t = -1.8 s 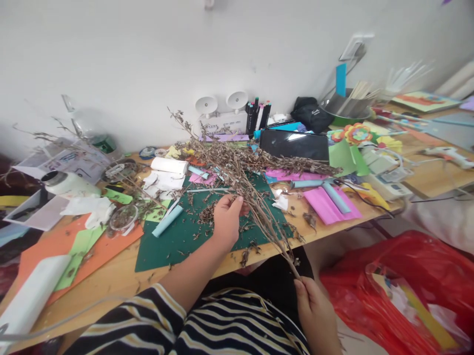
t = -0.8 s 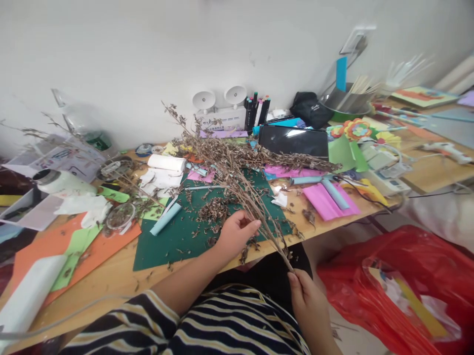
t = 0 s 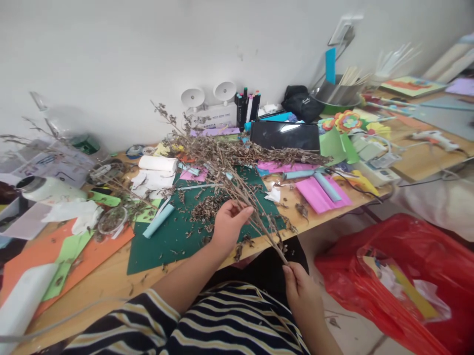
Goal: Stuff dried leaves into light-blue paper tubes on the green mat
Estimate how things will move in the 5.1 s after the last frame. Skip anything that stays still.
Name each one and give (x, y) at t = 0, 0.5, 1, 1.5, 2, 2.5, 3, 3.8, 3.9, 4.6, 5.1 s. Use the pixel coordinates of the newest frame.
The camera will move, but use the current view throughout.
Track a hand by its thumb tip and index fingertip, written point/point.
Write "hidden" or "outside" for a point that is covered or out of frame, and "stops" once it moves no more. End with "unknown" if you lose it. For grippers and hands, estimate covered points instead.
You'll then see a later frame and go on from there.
dried leafy branch: (226, 176) (235, 159) (239, 139) (215, 153) (216, 155) (217, 159) (217, 168) (239, 162) (229, 161) (203, 186) (236, 156)
left hand: (250, 207)/(243, 209) (260, 237)/(261, 240) (264, 233)/(262, 229) (260, 225)/(255, 221) (261, 223)/(257, 224) (261, 217)/(255, 218) (242, 202)/(235, 222) (240, 227)/(237, 212) (250, 219)/(247, 216) (203, 195)/(196, 216) (174, 194)/(171, 200)
right hand: (286, 267)/(282, 273) (287, 262)/(285, 274) (293, 263)/(291, 275) (284, 266)/(281, 277) (282, 265)/(281, 276) (279, 266)/(279, 279) (277, 272)/(277, 286) (298, 258)/(297, 268) (291, 257)/(289, 265) (283, 270)/(280, 277) (306, 257)/(303, 262)

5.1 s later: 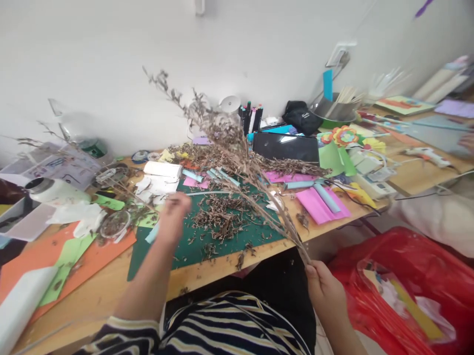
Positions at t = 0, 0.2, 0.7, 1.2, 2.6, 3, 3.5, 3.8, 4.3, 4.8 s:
dried leafy branch: (241, 166) (238, 163) (231, 177) (227, 181) (230, 185) (243, 183) (245, 185) (243, 186) (236, 192) (243, 193)
left hand: (183, 200)/(179, 206) (230, 223)/(232, 213) (229, 203)/(231, 199) (238, 194)/(229, 193) (241, 216)/(242, 217) (223, 211)/(223, 210) (242, 207)/(238, 211) (244, 206)/(243, 199) (223, 189)/(221, 197) (223, 200)/(217, 208)
right hand: (309, 268)/(305, 273) (304, 262)/(300, 268) (295, 267)/(293, 272) (291, 269)/(289, 276) (292, 273)/(287, 279) (297, 272)/(292, 274) (297, 275)/(293, 275) (295, 279)/(292, 276) (292, 280)/(293, 274) (298, 277)/(300, 273)

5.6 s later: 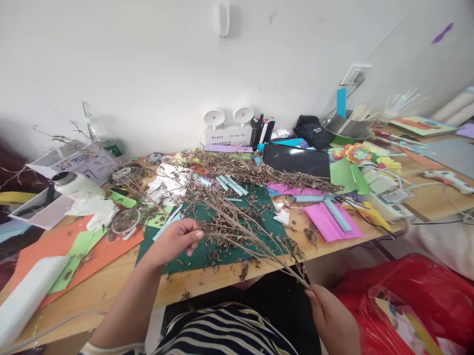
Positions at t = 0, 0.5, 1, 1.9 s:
dried leafy branch: (230, 219) (253, 197) (277, 175) (239, 192)
left hand: (202, 232)/(191, 243) (189, 227)/(185, 236) (232, 246)/(224, 253) (235, 191)/(230, 193)

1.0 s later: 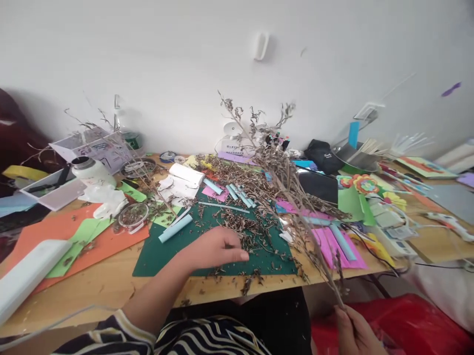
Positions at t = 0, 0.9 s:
dried leafy branch: (290, 192) (250, 203)
left hand: (249, 257)/(237, 263) (253, 202)/(247, 203)
right hand: (336, 310)/(333, 307) (303, 311)/(302, 305)

